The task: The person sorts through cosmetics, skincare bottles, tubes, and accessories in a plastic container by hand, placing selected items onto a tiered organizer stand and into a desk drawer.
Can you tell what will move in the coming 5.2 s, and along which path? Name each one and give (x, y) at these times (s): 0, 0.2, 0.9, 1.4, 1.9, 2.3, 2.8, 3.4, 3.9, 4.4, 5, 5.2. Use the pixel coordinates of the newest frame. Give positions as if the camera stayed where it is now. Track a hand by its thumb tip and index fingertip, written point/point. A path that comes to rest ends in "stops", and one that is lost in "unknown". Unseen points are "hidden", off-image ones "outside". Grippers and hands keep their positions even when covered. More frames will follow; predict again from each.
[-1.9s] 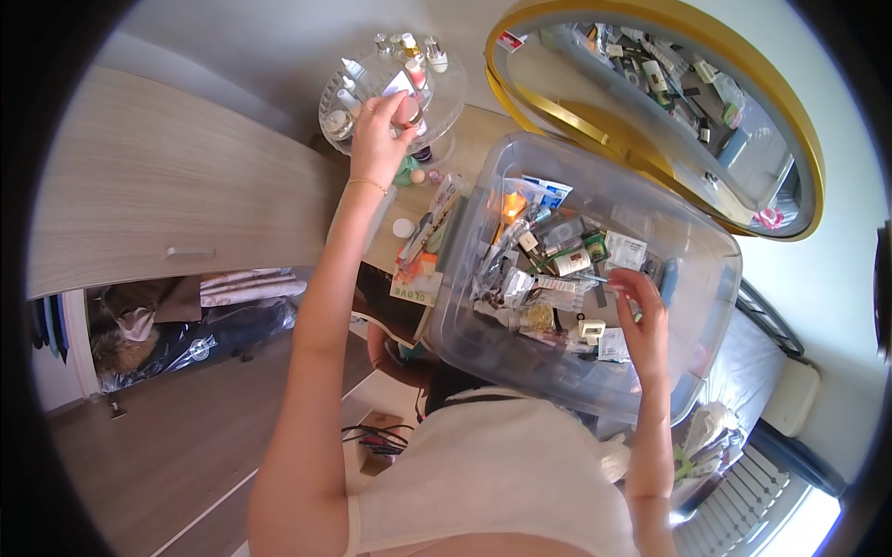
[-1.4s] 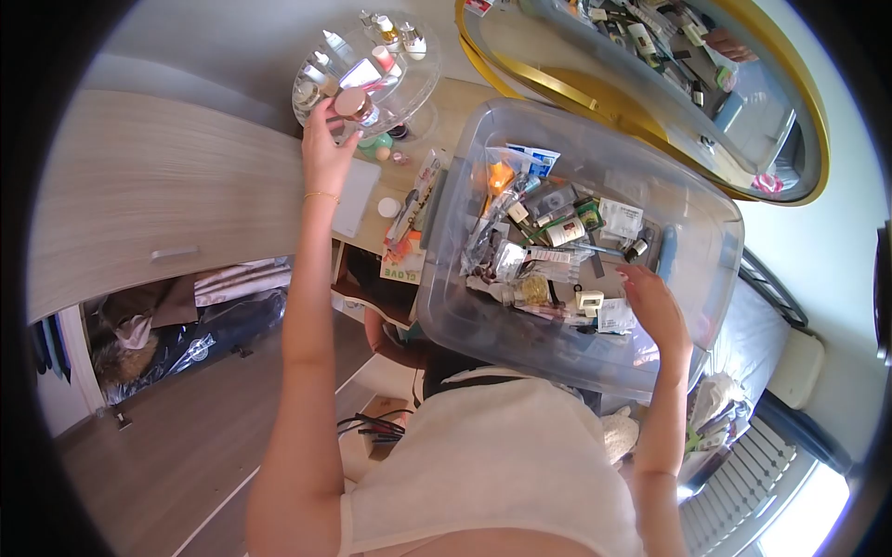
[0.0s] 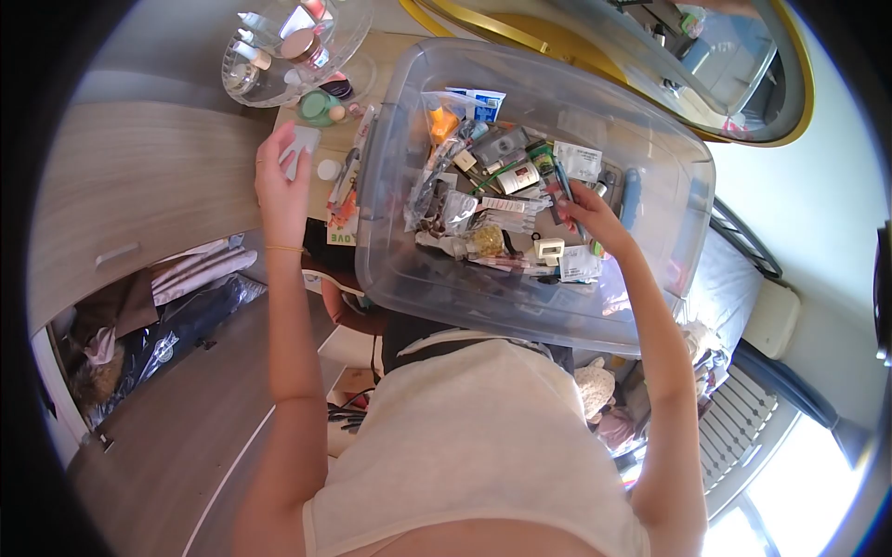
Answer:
dark rectangular box: (499, 146) (499, 146) (512, 144) (507, 137) (325, 126) (337, 89) (348, 87) (355, 91) hidden hidden hidden hidden
dark green jar: (542, 156) (542, 156) (542, 156) (542, 156) (542, 156) (542, 156) (542, 156) (542, 156) (541, 154) (534, 145) (302, 174) (289, 134)
teal cosmetic pencil: (564, 184) (587, 191) (591, 201) hidden hidden hidden hidden (574, 211) (568, 207) (561, 203) stops
left hand: (303, 149)/(292, 126) (314, 150)/(307, 127) (499, 164)/(495, 152) (505, 161)/(493, 136) (315, 154)/(285, 134) (335, 103)/(316, 90) (352, 92)/(346, 70) (340, 89)/(333, 78) (263, 100)/(279, 92) (244, 106)/(260, 100) (312, 170)/(298, 157) (296, 130)/(280, 121)
right hand: (561, 190)/(550, 199) (594, 173)/(588, 220) (585, 181)/(597, 217) (563, 202)/(586, 230) (563, 201)/(584, 228) (561, 206)/(579, 230) (564, 204)/(574, 226) (581, 219)/(584, 215) (550, 166)/(552, 145) (529, 162)/(539, 134) (501, 153)/(489, 137) (508, 159)/(500, 152)

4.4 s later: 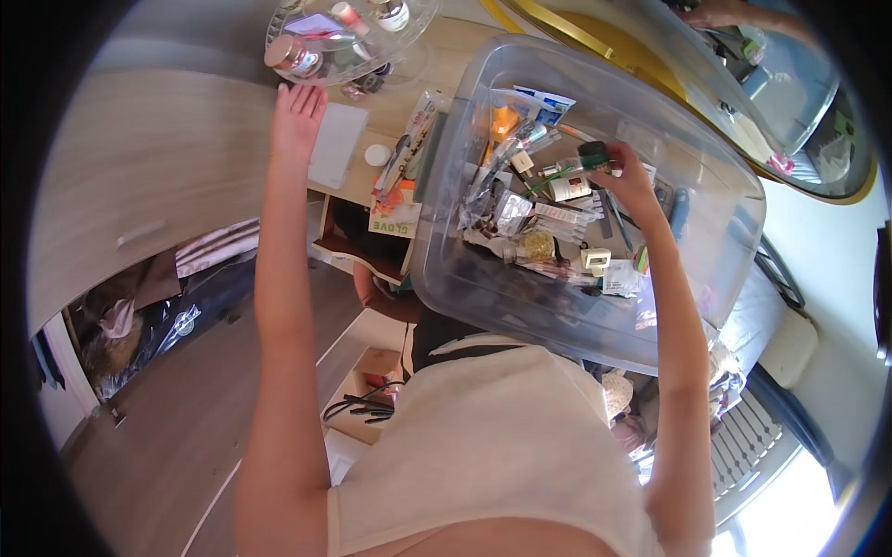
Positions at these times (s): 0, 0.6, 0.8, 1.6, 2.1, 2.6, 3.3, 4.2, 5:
dark green jar: (595, 156) (355, 162) (338, 115) (356, 76) (368, 93) stops
small white-labelled glass bottle: (567, 188) (567, 188) (562, 187) (508, 60) (394, 14) (410, 1) outside hidden outside
clear jar of yellow capsules: (534, 246) (534, 246) (534, 246) (534, 246) (534, 246) (534, 246) (534, 246) (534, 246) (460, 212)
left hand: (290, 82)/(307, 77) (369, 160)/(353, 144) (346, 112)/(329, 100) (361, 98)/(336, 80) (356, 147)/(328, 125) (383, 149)/(366, 127) (379, 167)/(368, 147) (383, 165)/(391, 141) (464, 235)/(440, 172)
right hand: (590, 174)/(601, 146) (565, 162)/(555, 145) (566, 166)/(558, 157) (501, 97)/(510, 48) (404, 19)/outside (411, 2)/outside outside (592, 258)/(584, 242) (464, 251)/(465, 175)

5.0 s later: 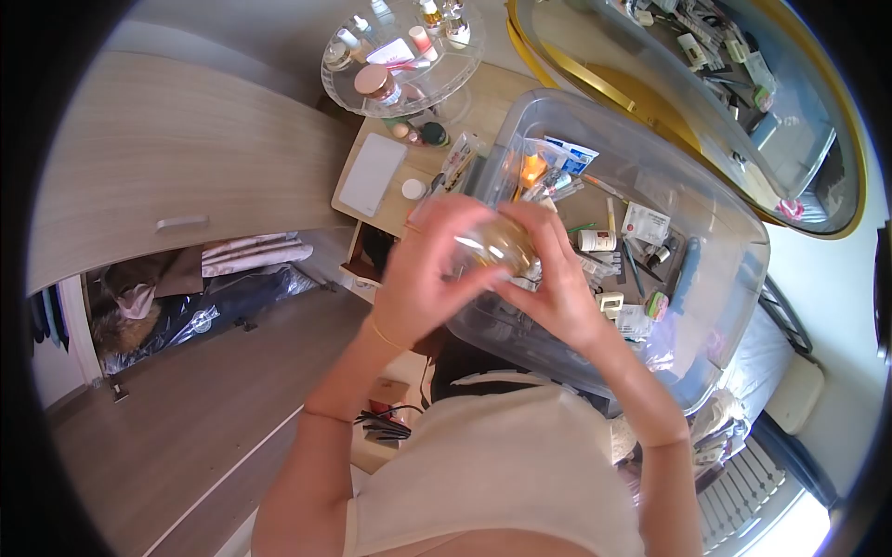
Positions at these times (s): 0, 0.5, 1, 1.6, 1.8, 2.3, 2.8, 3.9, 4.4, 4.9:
clear rotating tiered organizer: (404, 56) (404, 56) (404, 56) (405, 71) (413, 72) (421, 110) stops
clear jar of yellow capsules: (495, 246) (453, 110) (446, 115) (438, 116) (436, 116) (422, 116) stops
small clear plastic case: (535, 255) (535, 255) (535, 255) (535, 255) (534, 255) (604, 280) (636, 277) stops
long crinkled plastic packet: (517, 216) (517, 216) (517, 216) (517, 216) (517, 216) (517, 216) (526, 215) (652, 237) stops
left hand: (497, 266)/(483, 210) (456, 116)/(459, 98) (445, 105)/(455, 103) (430, 117)/(447, 103) (429, 135)/(446, 117) (441, 179)/(452, 154) (458, 182)/(470, 158) (441, 198)/(457, 181) (448, 205)/(464, 190) (447, 211)/(465, 199)
right hand: (494, 282)/(503, 214) (609, 266)/(614, 236) (667, 293)/(665, 275) (584, 288)/(584, 268) (539, 265)/(537, 234) (612, 293)/(607, 263) (551, 245)/(538, 217) (527, 273)/(522, 267) (547, 228)/(549, 223) (563, 236)/(573, 225)

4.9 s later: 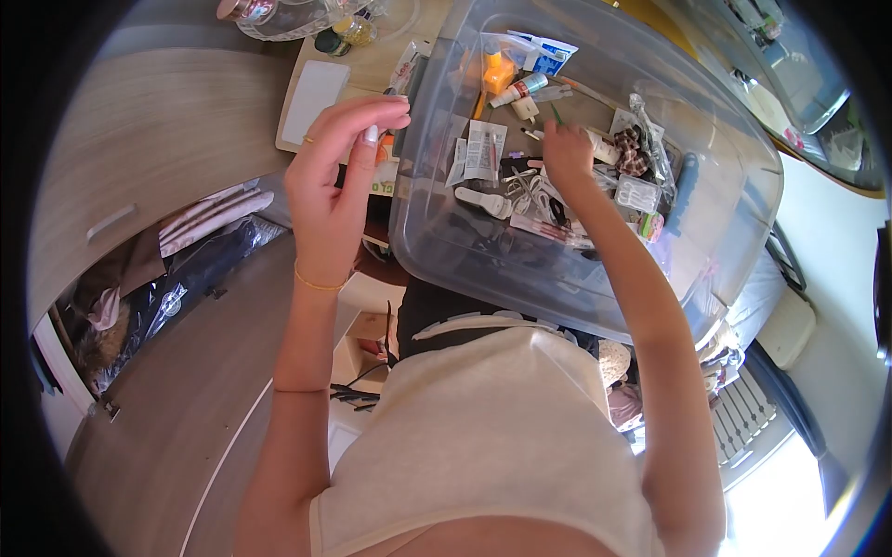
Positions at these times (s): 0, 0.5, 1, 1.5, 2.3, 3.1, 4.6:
white and pale blue tube: hidden hidden hidden hidden hidden (622, 107) (598, 173)
thin black and gold makeup brush: hidden hidden hidden hidden hidden (649, 114) (606, 189)
slim clear-wrapped cosmetic stick: hidden hidden (581, 95) (578, 105) hidden (570, 168) (314, 12)
left hand: (374, 127)/(398, 106) (359, 126)/(398, 110) (353, 137)/(395, 118) (351, 137)/(389, 120) (387, 189)/(427, 168) (531, 158)/(518, 80) (535, 175)/(547, 187)
right hand: (541, 146)/(552, 133) (539, 193)/(543, 176) (591, 113)/(602, 98) (587, 131)/(592, 125) (545, 92)/(576, 104) (585, 120)/(581, 121) (610, 101)/(572, 100)

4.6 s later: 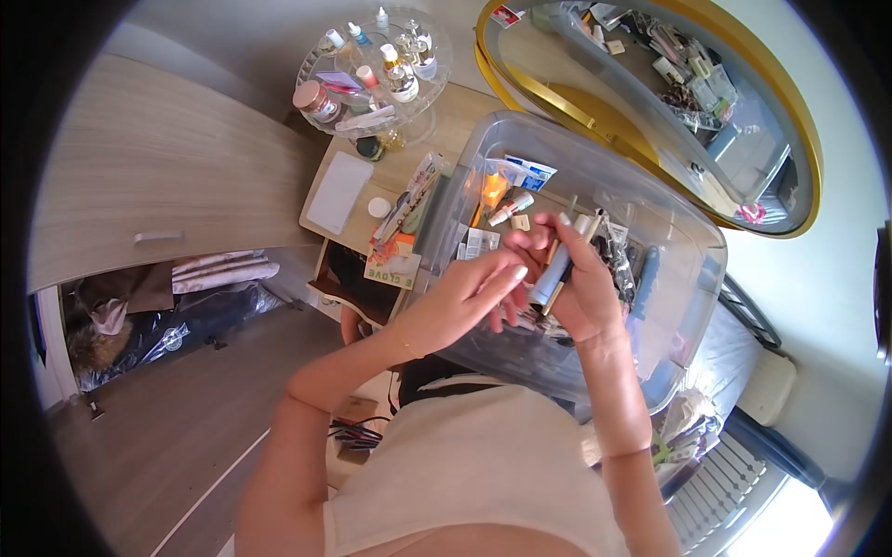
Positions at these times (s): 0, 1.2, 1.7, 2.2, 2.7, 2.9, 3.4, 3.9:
white and pale blue tube: (556, 267) (294, 40) (377, 12) (370, 27) stops
thin black and gold makeup brush: (564, 278) (564, 241) (551, 258) (544, 220) (524, 151) (516, 164) (476, 197) (451, 177)
green makeup pencil: hidden hidden hidden hidden (496, 139) (495, 152) (476, 142) (440, 133)
left hand: (517, 271)/(525, 280) (295, 42)/(285, 34) (374, 9)/(367, 5) (359, 11)/outside (471, 182)/(475, 193) (462, 188)/(472, 191) (474, 169)/(485, 186) (446, 155)/(461, 165)
right hand: (568, 219)/(543, 220) (580, 178)/(570, 193) (573, 187)/(565, 213) (574, 138)/(543, 146) (509, 93)/(467, 87) (513, 99)/(464, 104) (471, 102)/(408, 133) (456, 144)/(448, 141)

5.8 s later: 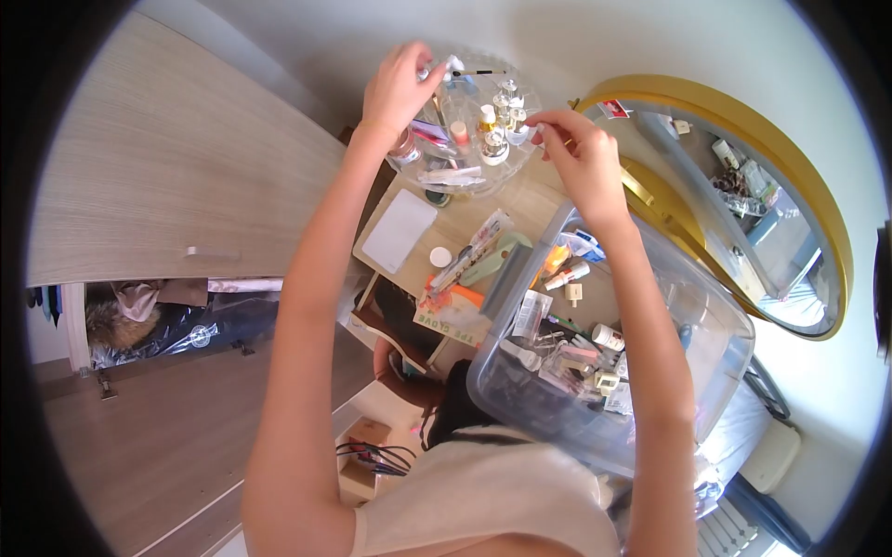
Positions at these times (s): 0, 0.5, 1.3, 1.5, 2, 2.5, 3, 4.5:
thin black and gold makeup brush: (474, 72) (475, 69) (426, 107) stops
pink tool in clear sleeve: hidden hidden (566, 385) (566, 385) (566, 385) (562, 377) (542, 343) (377, 181)
left hand: (443, 67)/(425, 60) (444, 59)/(449, 52) (408, 78)/(412, 48) (470, 152)/(486, 120) (507, 327)/(524, 317) (572, 387)/(586, 377) (547, 346)/(556, 339) (342, 168)/(350, 170)
right hand: (544, 131)/(534, 127) (626, 218)/(616, 206) (683, 375)/(677, 373) (615, 385)/(612, 383) (585, 379)/(583, 361) (581, 397)/(573, 391) (561, 371)/(560, 359) (574, 320)/(572, 317)

